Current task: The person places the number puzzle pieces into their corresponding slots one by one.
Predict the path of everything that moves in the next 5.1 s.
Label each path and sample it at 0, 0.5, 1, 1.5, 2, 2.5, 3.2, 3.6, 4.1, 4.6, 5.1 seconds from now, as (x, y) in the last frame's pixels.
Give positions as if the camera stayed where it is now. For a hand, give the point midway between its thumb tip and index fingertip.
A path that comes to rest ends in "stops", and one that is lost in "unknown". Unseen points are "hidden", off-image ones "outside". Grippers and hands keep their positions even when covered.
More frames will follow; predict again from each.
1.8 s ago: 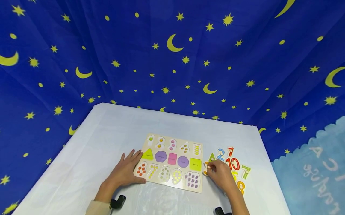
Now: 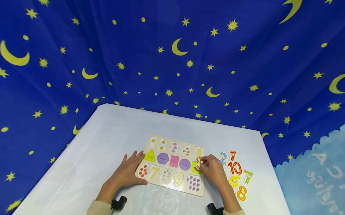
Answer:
orange number 3 puzzle piece: (199, 164) (197, 162) (195, 161) (191, 160) (190, 159) (189, 158) (187, 156) (186, 155) (183, 154) (179, 150) (176, 148)
right hand: (200, 163) (197, 161) (195, 160) (192, 159) (191, 158) (190, 157) (188, 155) (187, 154) (184, 152) (180, 149) (177, 147)

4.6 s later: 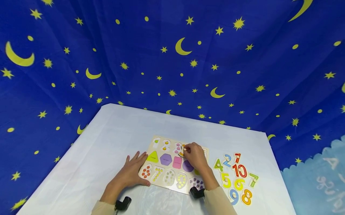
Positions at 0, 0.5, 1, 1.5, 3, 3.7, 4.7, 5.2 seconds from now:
green number 4 puzzle piece: (218, 165) (218, 165) (218, 165) (218, 165) hidden (218, 164) (213, 162) (211, 161)
right hand: (184, 150) (180, 148) (177, 147) (177, 147) (208, 158) (217, 165) (213, 162) (211, 161)

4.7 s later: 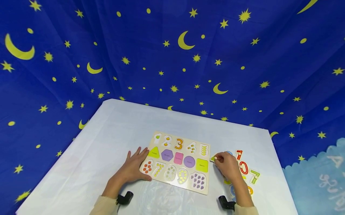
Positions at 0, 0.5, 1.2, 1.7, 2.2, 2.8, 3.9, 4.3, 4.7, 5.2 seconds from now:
green number 4 puzzle piece: (215, 159) (212, 158) (209, 154) (205, 152) (200, 150) (192, 147) stops
right hand: (215, 159) (213, 158) (210, 155) (206, 152) (200, 150) (194, 148) (190, 147) stops

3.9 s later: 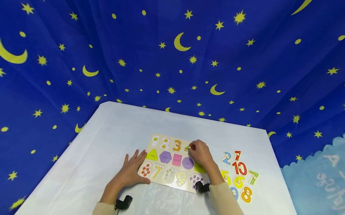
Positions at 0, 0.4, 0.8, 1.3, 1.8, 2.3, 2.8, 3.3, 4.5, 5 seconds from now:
blue number 2 puzzle piece: (227, 158) (227, 158) (227, 158) (227, 158) (227, 158) (226, 157) (226, 157) (225, 157) (220, 155) (213, 152)
right hand: (188, 149) (188, 148) (188, 148) (188, 149) (197, 149) (209, 151) (218, 154) (224, 155) (221, 154) (215, 151)

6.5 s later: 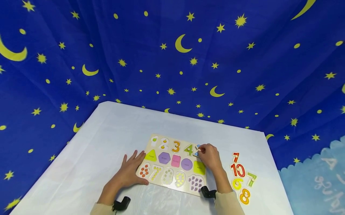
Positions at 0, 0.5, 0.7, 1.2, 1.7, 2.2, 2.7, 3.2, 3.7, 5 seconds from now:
blue number 2 puzzle piece: (197, 151) (194, 150) (192, 150) (188, 149) (185, 147) (181, 146) (176, 145) (174, 145) (172, 144) (164, 144)
right hand: (198, 151) (195, 150) (193, 149) (189, 147) (186, 146) (182, 145) (177, 145) (176, 144) (172, 144) (166, 143)

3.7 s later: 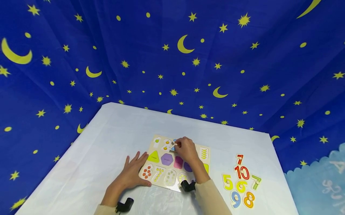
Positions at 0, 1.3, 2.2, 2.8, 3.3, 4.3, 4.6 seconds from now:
blue number 2 puzzle piece: (174, 146) (167, 146) stops
right hand: (175, 145) (168, 145) (166, 145) (166, 145) (168, 145) (175, 147) (179, 148)

